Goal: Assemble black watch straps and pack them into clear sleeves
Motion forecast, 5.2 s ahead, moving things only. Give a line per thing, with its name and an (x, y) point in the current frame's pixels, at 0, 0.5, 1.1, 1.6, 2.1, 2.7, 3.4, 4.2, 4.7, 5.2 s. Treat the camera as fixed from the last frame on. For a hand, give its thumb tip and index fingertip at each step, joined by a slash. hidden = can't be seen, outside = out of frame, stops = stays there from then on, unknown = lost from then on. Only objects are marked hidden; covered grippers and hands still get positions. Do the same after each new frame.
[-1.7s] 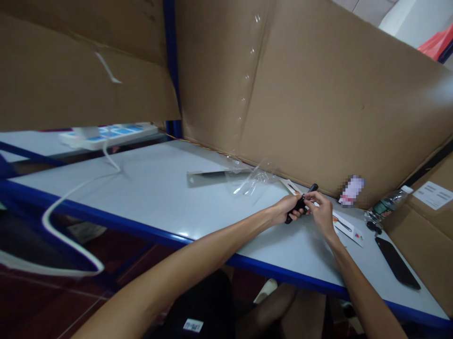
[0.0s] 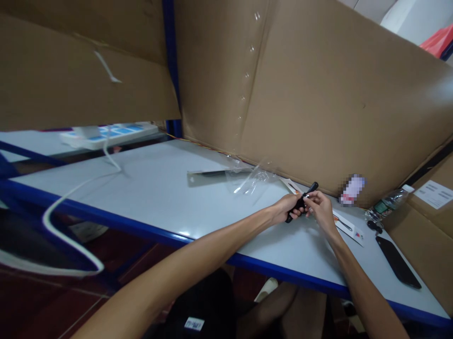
black two-handled spokeshave tool: (301, 202) (300, 202) (299, 200) (299, 199) (286, 189) (277, 186) stops
left hand: (304, 193)/(305, 203) (303, 195)/(304, 203) (300, 203)/(301, 207) (295, 205)/(296, 206) (281, 193)/(282, 192) (272, 190)/(273, 189) (273, 191)/(273, 189) (241, 169)/(232, 164) (243, 159)/(235, 149) unknown
right hand: (303, 197)/(307, 196) (302, 198)/(301, 197) (301, 205)/(299, 205) (300, 209)/(298, 209) (301, 210)/(297, 210) (316, 199)/(314, 199) (321, 208)/(319, 207) (305, 208)/(300, 207) (301, 211)/(296, 211) (300, 211)/(296, 211)

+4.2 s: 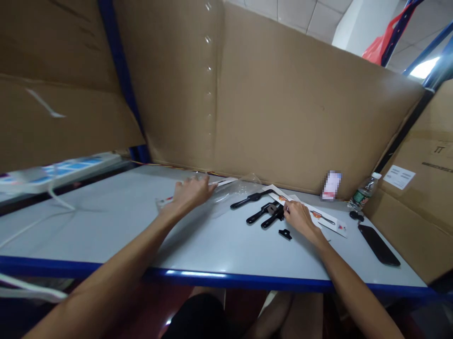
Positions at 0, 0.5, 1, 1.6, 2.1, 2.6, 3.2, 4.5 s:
white printed backing card: (207, 186) (207, 186) (204, 189) (202, 192) (219, 185) (242, 176) (262, 200) (274, 237)
clear plastic blister sleeve: (207, 188) (207, 188) (205, 191) (202, 193) (220, 186) (242, 178) (262, 202) (274, 237)
left hand: (217, 184)/(208, 180) (218, 173)/(209, 165) unknown
right hand: (288, 211)/(284, 211) (285, 215)/(280, 216) (283, 215)/(280, 216) (284, 214)/(281, 215) (283, 213)/(281, 215) (287, 191)/(284, 200) (286, 195)/(285, 202) (294, 193)/(295, 201)

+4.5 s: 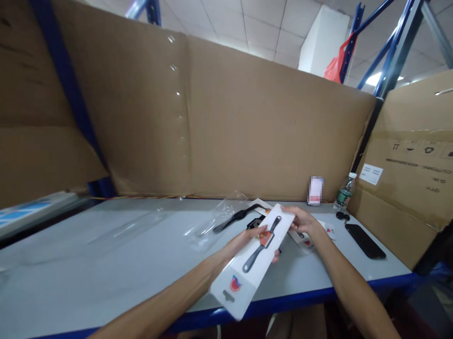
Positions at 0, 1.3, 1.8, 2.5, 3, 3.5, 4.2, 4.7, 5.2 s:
white printed backing card: (259, 254) (227, 210) (222, 212) (251, 226) (254, 231) (285, 228) (299, 220) (300, 232) (300, 232)
clear plastic blister sleeve: (259, 254) (218, 214) (208, 216) (210, 208) (199, 205) (194, 210) (221, 216) (229, 220) (240, 220)
black two-handled spokeshave tool: hidden hidden hidden (212, 202) (210, 203) (205, 206) (235, 211) (244, 215) (254, 217)
left hand: (268, 222)/(277, 237) (219, 194)/(229, 197) unknown
right hand: (278, 204)/(280, 212) (252, 224)/(259, 228) (252, 224)/(261, 227) (260, 225)/(267, 230) (264, 231)/(272, 236) (280, 217)/(284, 222) (298, 208)/(300, 212) (263, 212)/(262, 210) unknown

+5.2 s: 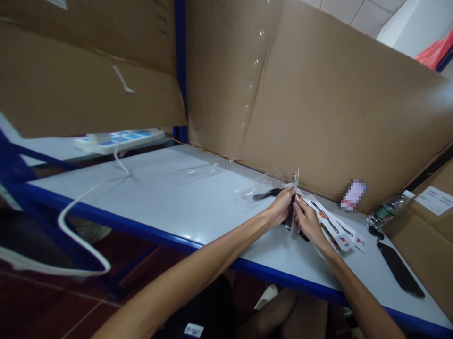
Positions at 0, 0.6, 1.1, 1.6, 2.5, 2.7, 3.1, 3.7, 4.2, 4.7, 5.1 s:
clear plastic blister sleeve: (294, 200) (299, 202) (257, 163) (241, 176) (228, 187) stops
black two-handled spokeshave tool: (292, 201) (303, 203) (310, 204) (311, 203) (306, 198) (307, 200) (307, 201) (306, 204) (305, 201) stops
left hand: (299, 188)/(301, 191) (302, 185)/(301, 187) (258, 165)/(253, 162) (255, 174)/(251, 172) (309, 194)/(308, 203) (310, 195)/(309, 204) (305, 190)/(305, 209) (317, 214)/(315, 203) (303, 209)/(307, 206) (306, 208)/(308, 209) (309, 210)/(307, 208)

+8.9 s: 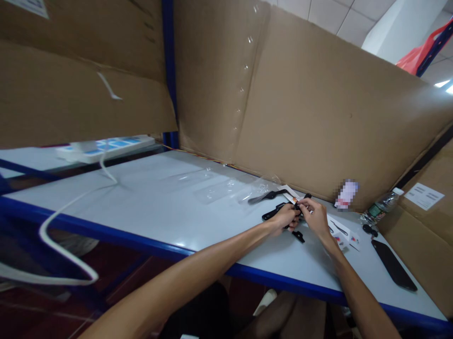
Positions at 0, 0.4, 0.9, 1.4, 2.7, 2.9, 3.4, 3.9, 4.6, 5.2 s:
left hand: (303, 213)/(299, 212) (305, 214)/(299, 214) (304, 212)/(299, 213) (304, 213)/(298, 212) (295, 207)/(294, 206) (295, 206)/(295, 205) (302, 208)/(299, 211) (301, 208)/(300, 209) (301, 203)/(299, 206) (304, 204)/(300, 206)
right hand: (302, 205)/(296, 205) (300, 206)/(298, 205) (301, 207)/(299, 207) (301, 208)/(300, 209) (300, 219)/(296, 218) (300, 209)/(299, 211) (297, 200)/(300, 205) (299, 201)/(304, 204) (301, 201)/(302, 205) (303, 203)/(305, 205)

